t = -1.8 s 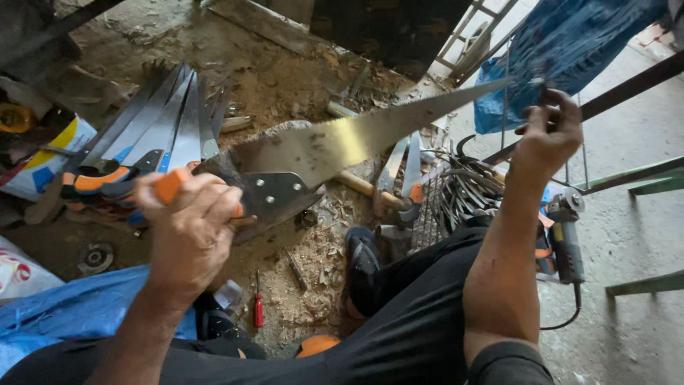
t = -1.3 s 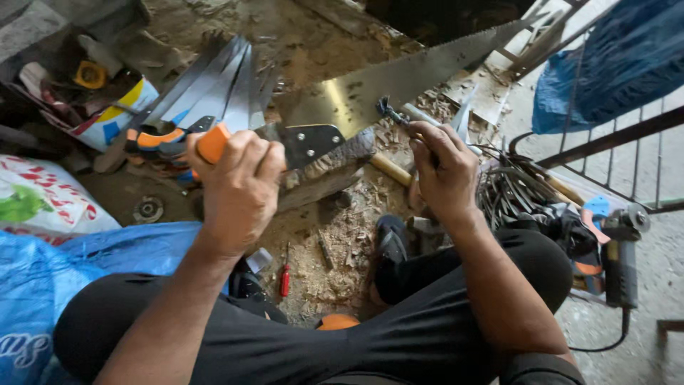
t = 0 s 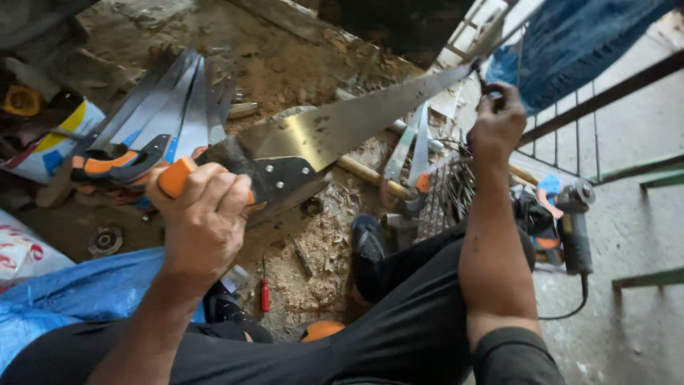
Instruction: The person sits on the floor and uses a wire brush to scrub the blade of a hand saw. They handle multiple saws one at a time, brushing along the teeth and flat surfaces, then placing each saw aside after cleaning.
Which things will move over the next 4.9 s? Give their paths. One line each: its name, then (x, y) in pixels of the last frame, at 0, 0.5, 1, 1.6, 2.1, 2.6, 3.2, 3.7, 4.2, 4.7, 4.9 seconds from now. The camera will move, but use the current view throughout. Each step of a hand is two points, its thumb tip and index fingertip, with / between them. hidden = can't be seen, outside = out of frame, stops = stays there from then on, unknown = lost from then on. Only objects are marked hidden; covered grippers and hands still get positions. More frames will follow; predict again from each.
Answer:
hand saw with orange grip and black mounting plate: (310, 139) (320, 139) (303, 122) (175, 120) (152, 99) (177, 116) (176, 127) (178, 117) (185, 119) stops
small brush with dark head: (483, 83) (510, 79) (319, 158) (438, 70) (365, 118) (366, 125) (374, 113) (450, 89) (526, 91) (517, 97) (477, 107)
left hand: (243, 209)/(247, 184) (246, 206)/(252, 185) (251, 201)/(238, 177) (184, 168)/(179, 173) (151, 143)/(133, 142) (163, 161)/(156, 157) (170, 169)/(158, 164) (171, 153)/(154, 140) (361, 150)/(364, 147) (414, 205)/(414, 200) (413, 207)/(413, 193)
right hand: (486, 93)/(490, 84) (509, 92)/(515, 81) (341, 172)/(335, 160) (446, 102)/(448, 86) (387, 134)/(379, 122) (379, 136)/(373, 123) (385, 123)/(382, 113) (462, 110)/(462, 91) (521, 119)/(519, 107) (511, 119)/(516, 110) (482, 126)/(487, 104)

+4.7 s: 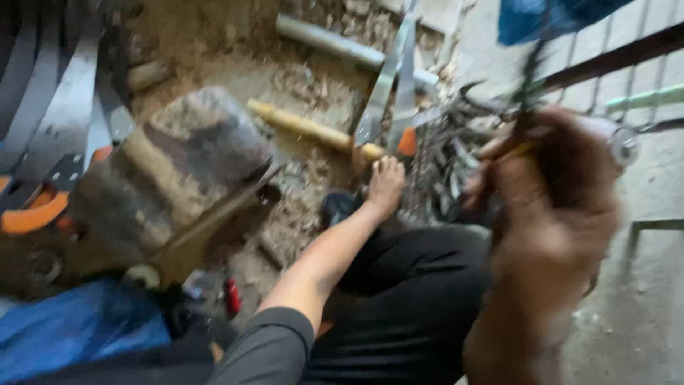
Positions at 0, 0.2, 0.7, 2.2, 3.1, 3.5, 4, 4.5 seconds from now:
small brush with dark head: (528, 102) (432, 139) (387, 155) (153, 335) (275, 184) (236, 202) (267, 194) (268, 191)
hand saw with black grip and orange mounting plate: (405, 104) (405, 104) (405, 104) (284, 248) outside outside outside outside
left hand: (397, 177)/(397, 169) (397, 179)/(397, 158) (400, 179)/(401, 161) (226, 316)/(237, 293) outside outside outside outside
right hand: (508, 161)/(522, 132) (441, 184)/(454, 131) (404, 206)/(405, 152) (220, 339)/(175, 340) (289, 219)/(294, 185) (262, 208)/(253, 197) (271, 191)/(272, 188) (274, 188)/(271, 186)

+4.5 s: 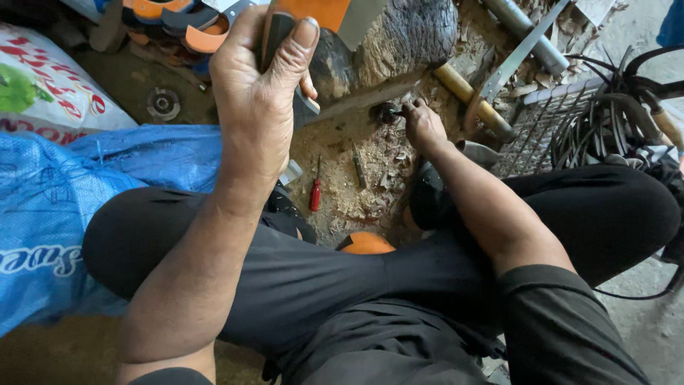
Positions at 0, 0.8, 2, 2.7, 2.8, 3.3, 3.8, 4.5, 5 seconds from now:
small brush with dark head: (398, 111) (413, 122) (572, 5) (501, 27) outside (499, 54) outside (544, 8) (413, 93)
hand saw with black grip and orange mounting plate: (340, 13) outside outside outside outside outside (654, 7) outside outside
left hand: (309, 34)/(309, 27) (333, 26)/(334, 41) (385, 78)/(379, 83) (363, 76)/(362, 83) (362, 76)/(362, 81) (355, 73)/(354, 80) (356, 86)/(356, 87) (362, 73)/(366, 80) (352, 56)/(348, 73)
right hand: (407, 109)/(401, 108) (427, 118)/(432, 116) (575, 29)/(574, 17) (513, 57)/(522, 37) (558, 33)/(568, 13) (510, 72)/(517, 49) (665, 5)/outside (554, 36)/(575, 8) (434, 113)/(430, 96)

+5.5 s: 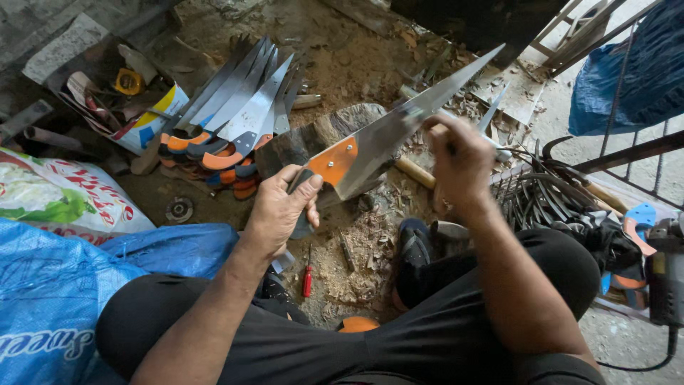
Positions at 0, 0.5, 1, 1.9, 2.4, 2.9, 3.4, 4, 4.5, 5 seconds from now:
small brush with dark head: (422, 119) (391, 151) (372, 171) (543, 66) (423, 116) (337, 187) (371, 144) (379, 134) (333, 191) (378, 157)
hand saw with black grip and orange mounting plate: (383, 137) (368, 121) (367, 122) (378, 144) (363, 126) (348, 124) (359, 128) (371, 140) (351, 126) (367, 126)
left hand: (317, 179)/(318, 185) (308, 168)/(307, 179) (304, 172)/(304, 180) (306, 183)/(304, 189) (301, 170)/(302, 179) (296, 165)/(298, 178) (308, 173)/(305, 184) (315, 180)/(317, 185) (300, 166)/(301, 178) (304, 170)/(306, 179)
right hand: (429, 125)/(429, 115) (405, 164)/(402, 148) (391, 175)/(383, 170) (547, 78)/(554, 69) (433, 133)/(429, 120) (362, 201)/(355, 189) (386, 158)/(379, 148) (390, 144)/(386, 135) (355, 204)/(349, 189) (400, 162)/(392, 157)

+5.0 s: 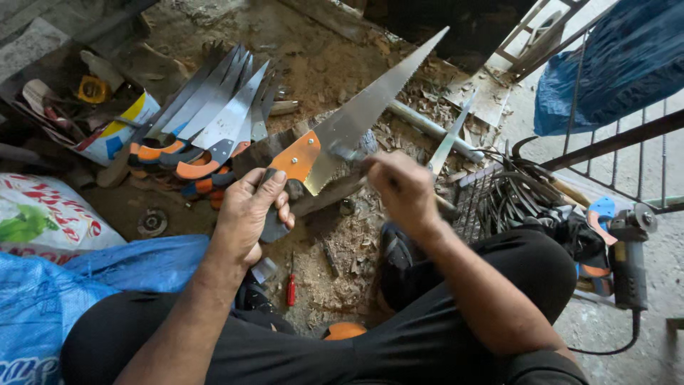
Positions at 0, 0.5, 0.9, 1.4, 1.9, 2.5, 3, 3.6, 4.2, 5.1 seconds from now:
small brush with dark head: (356, 157) (378, 124) (508, 76) (421, 114) (320, 194) (394, 127) (495, 85) (417, 122) (405, 126) (362, 147)
hand saw with black grip and orange mounting plate: (344, 126) (347, 136) (363, 147) (349, 137) (339, 133) (357, 150) (349, 133) (350, 127) (348, 137) (348, 146)
left hand: (280, 172)/(283, 182) (285, 178)/(285, 188) (288, 186)/(287, 192) (283, 176)/(288, 184) (280, 174)/(285, 182) (289, 183)/(294, 192) (254, 172)/(281, 188) (313, 206)/(302, 184) (290, 194)/(293, 177) (293, 199)/(297, 176)
right hand: (378, 162)/(370, 157) (394, 136)/(388, 126) (515, 89)/(519, 80) (428, 130)/(429, 115) (345, 204)/(338, 194) (401, 137)/(398, 126) (500, 102)/(501, 91) (442, 137)/(439, 125) (413, 142)/(407, 136) (368, 153)/(361, 148)

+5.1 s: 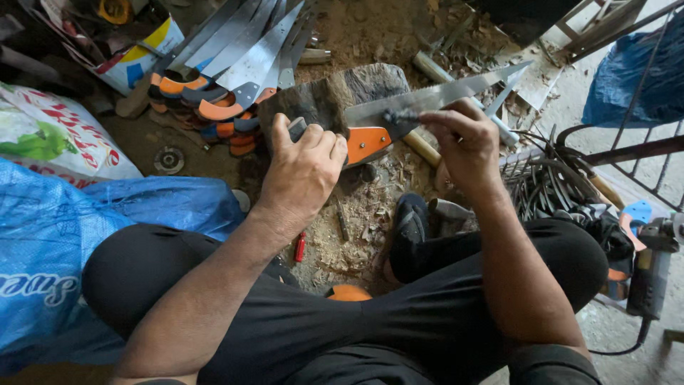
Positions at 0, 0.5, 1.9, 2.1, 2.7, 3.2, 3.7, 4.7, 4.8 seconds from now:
small brush with dark head: (411, 117) (374, 125) (436, 105) (401, 118) (472, 91) (488, 97) (488, 99) (450, 109) (472, 102)
hand saw with black grip and orange mounting plate: (398, 112) (399, 111) (399, 110) (402, 105) (405, 103) (408, 115) (412, 115) (419, 118) (420, 117)
right hand: (417, 124)/(411, 117) (398, 135)/(391, 123) (443, 117)/(440, 106) (414, 131)/(410, 120) (474, 109)/(469, 94) (483, 114)/(487, 98) (493, 115)/(493, 99) (465, 131)/(465, 117) (481, 124)/(483, 109)

